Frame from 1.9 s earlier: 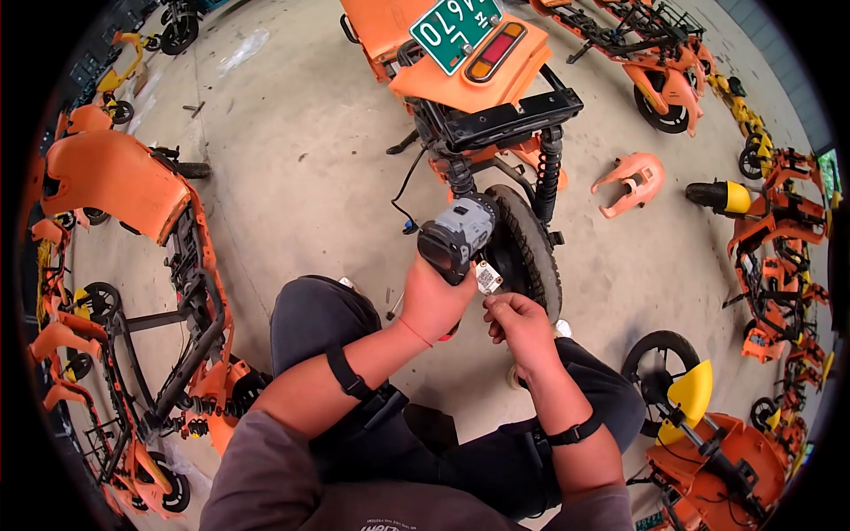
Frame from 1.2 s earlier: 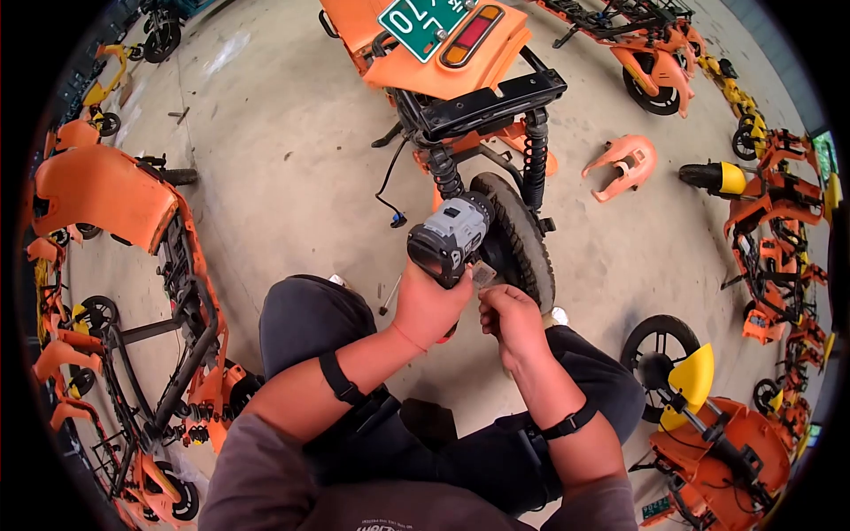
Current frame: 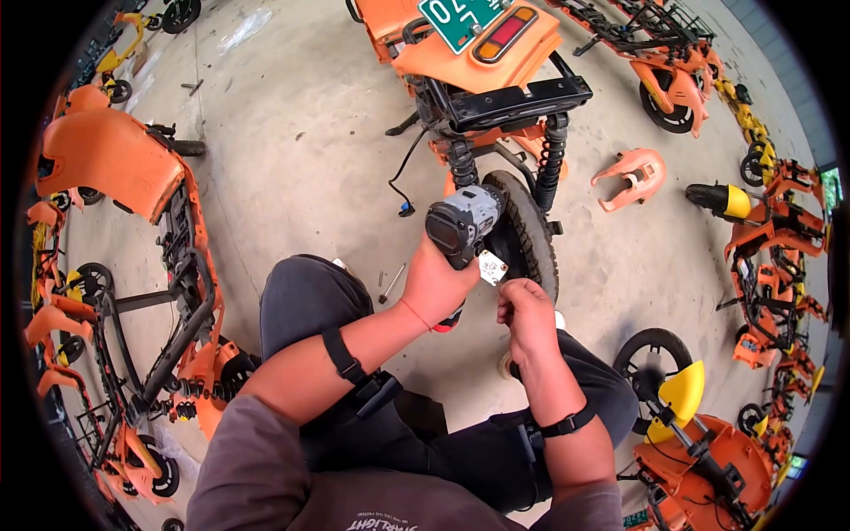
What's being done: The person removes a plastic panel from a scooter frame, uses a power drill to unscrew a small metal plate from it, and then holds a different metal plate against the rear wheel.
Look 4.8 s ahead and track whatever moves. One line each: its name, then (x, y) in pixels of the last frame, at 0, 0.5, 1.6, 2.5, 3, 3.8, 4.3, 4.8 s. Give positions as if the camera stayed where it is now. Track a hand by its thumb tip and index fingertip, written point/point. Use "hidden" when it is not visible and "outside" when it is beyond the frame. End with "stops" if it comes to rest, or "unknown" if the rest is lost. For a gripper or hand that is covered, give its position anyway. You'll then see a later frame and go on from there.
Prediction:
gray and black cordless drill: (461, 231) (460, 230) (460, 230) (479, 244) (474, 240) (453, 224) (454, 225) (462, 229)
left hand: (476, 255)/(455, 221) (475, 255)/(453, 221) (474, 256)/(453, 224) (483, 270)/(481, 245) (484, 268)/(471, 239) (471, 251)/(457, 221) stops
right hand: (505, 284)/(505, 289) (511, 282)/(510, 286) (504, 285)/(503, 282) (505, 279)/(500, 279) (504, 282)/(501, 282) (508, 278)/(502, 278) (521, 272)/(516, 283) (513, 271)/(506, 266)

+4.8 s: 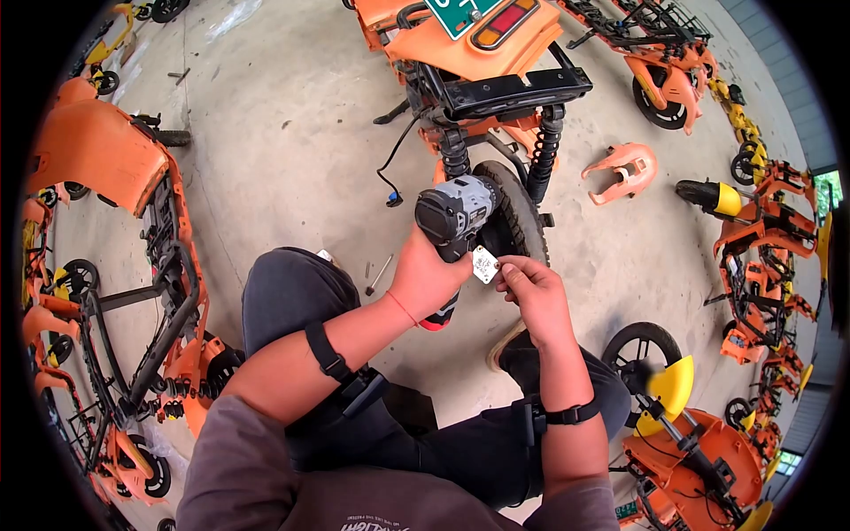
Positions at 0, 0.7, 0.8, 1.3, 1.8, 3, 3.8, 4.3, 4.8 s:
gray and black cordless drill: (454, 220) (451, 220) (452, 221) (473, 230) (472, 228) (445, 215) (459, 225) (461, 223) (470, 224)
right hand: (507, 264)/(499, 259) (489, 280)/(484, 282) (490, 279)/(484, 281) (487, 280)/(482, 284) (488, 279)/(483, 280) (496, 274)/(494, 275) (493, 282)/(498, 282) (492, 292)/(498, 292) (491, 292)/(493, 293)

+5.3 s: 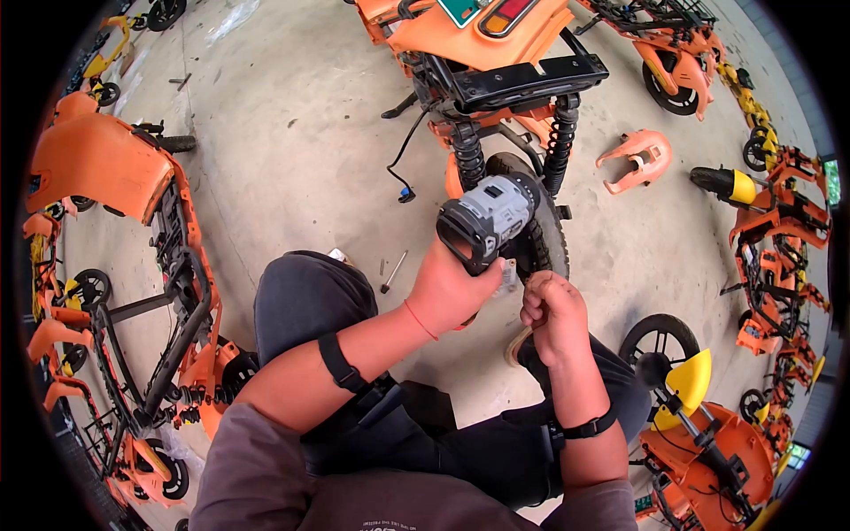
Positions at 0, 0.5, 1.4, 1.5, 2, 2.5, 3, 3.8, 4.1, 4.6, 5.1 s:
small metal plate with QR code: (507, 276) (505, 274) (502, 271) (502, 270) (503, 285) (503, 279) (496, 283) (503, 279) (510, 289) (525, 280) (517, 281)
right hand: (536, 280)/(532, 284) (536, 285)/(542, 284) (512, 286)/(513, 279) (514, 285)/(515, 280) (533, 274)/(532, 272) (519, 295)/(522, 283) (510, 290)/(512, 287) (540, 286)/(542, 287) (547, 276)/(546, 274) (540, 279)/(532, 279) (531, 281)/(532, 271)

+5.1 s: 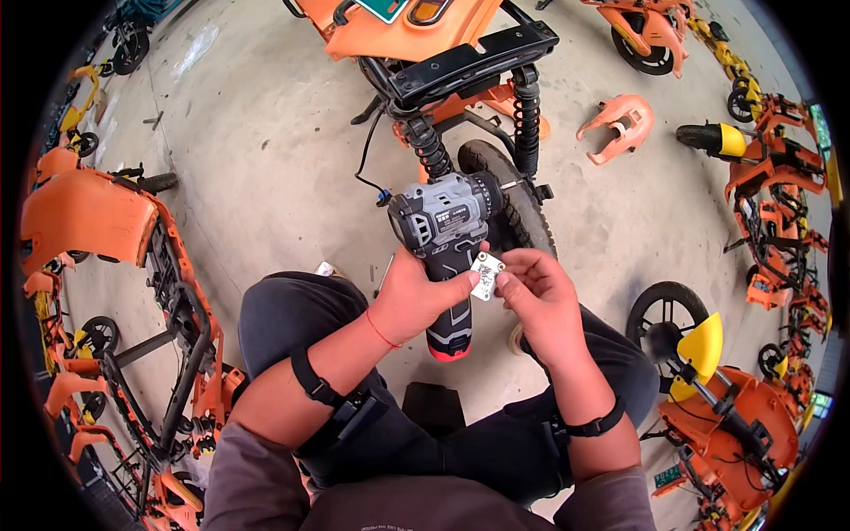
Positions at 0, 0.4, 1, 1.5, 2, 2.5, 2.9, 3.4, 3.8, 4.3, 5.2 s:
gray and black cordless drill: (445, 232) (459, 241) (470, 248) (466, 247) (452, 239) (467, 243) (474, 251) (464, 249) stops
small metal plate with QR code: (486, 276) (488, 287) hidden hidden (484, 282) (485, 286) (485, 288) (485, 292) (483, 295) (483, 298) (482, 303)
left hand: (474, 275)/(474, 231) (478, 285)/(484, 243) (476, 292)/(468, 243) (473, 285)/(471, 241) (476, 281)/(472, 235) (479, 284)/(465, 237) (468, 284)/(470, 243) (471, 287)/(474, 237) (472, 286)/(477, 238) (474, 292)/(477, 241) (476, 293)/(470, 240)

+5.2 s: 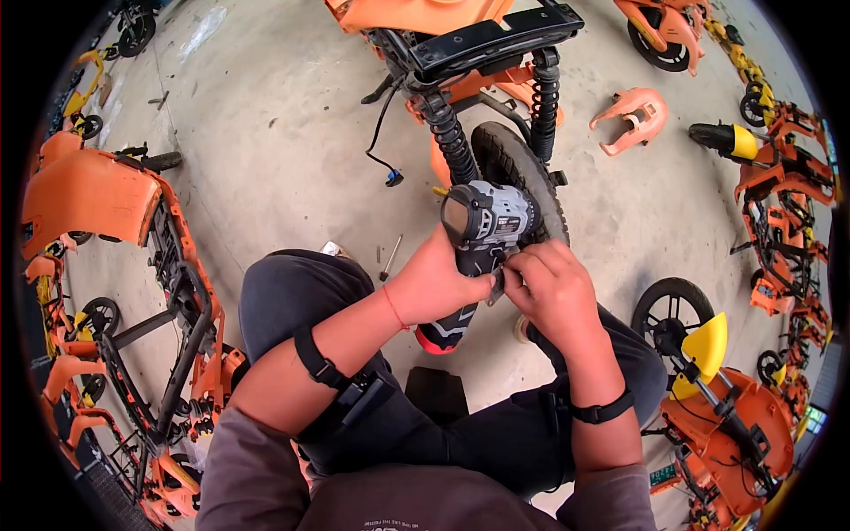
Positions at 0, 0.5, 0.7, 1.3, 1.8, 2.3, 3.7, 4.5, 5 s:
gray and black cordless drill: (482, 232) (478, 232) (481, 233) (480, 235) (479, 235) (481, 234) (477, 227) (471, 219) (469, 232)
left hand: (491, 275)/(486, 220) (490, 276)/(490, 222) (491, 277)/(488, 223) (492, 277)/(490, 223) (491, 278)/(490, 235) (490, 278)/(492, 230) (491, 270)/(500, 221) (492, 270)/(501, 218) (491, 283)/(499, 233)
right hand: (513, 267)/(517, 261) (517, 270)/(519, 257) (511, 275)/(513, 261) (516, 274)/(518, 260) (513, 281)/(511, 267) (512, 272)/(514, 263) (561, 265)/(548, 257) (539, 274)/(537, 255) (530, 285)/(527, 271)

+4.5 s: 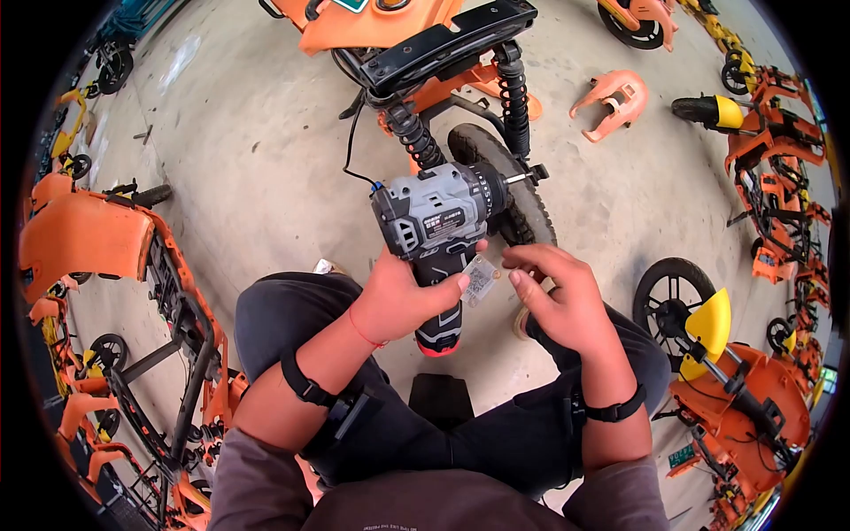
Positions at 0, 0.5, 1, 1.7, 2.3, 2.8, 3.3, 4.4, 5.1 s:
gray and black cordless drill: (438, 228) (438, 241) (432, 242) (430, 245) (428, 252) (432, 241) (440, 244) (434, 238) (445, 238)
left hand: (463, 277)/(469, 224) (465, 289)/(468, 239) (462, 290)/(466, 246) (463, 289)/(468, 243) (467, 289)/(468, 241) (466, 283)/(464, 237) (471, 288)/(469, 247) (467, 281)/(462, 240) (468, 285)/(469, 234)
right hand: (515, 274)/(511, 256) (506, 288)/(502, 273) (500, 282)/(492, 280) (497, 276)/(489, 278) (502, 268)/(489, 269) (500, 269)/(503, 253) (502, 273)/(506, 266) (498, 275)/(496, 261) (503, 279)/(502, 271)

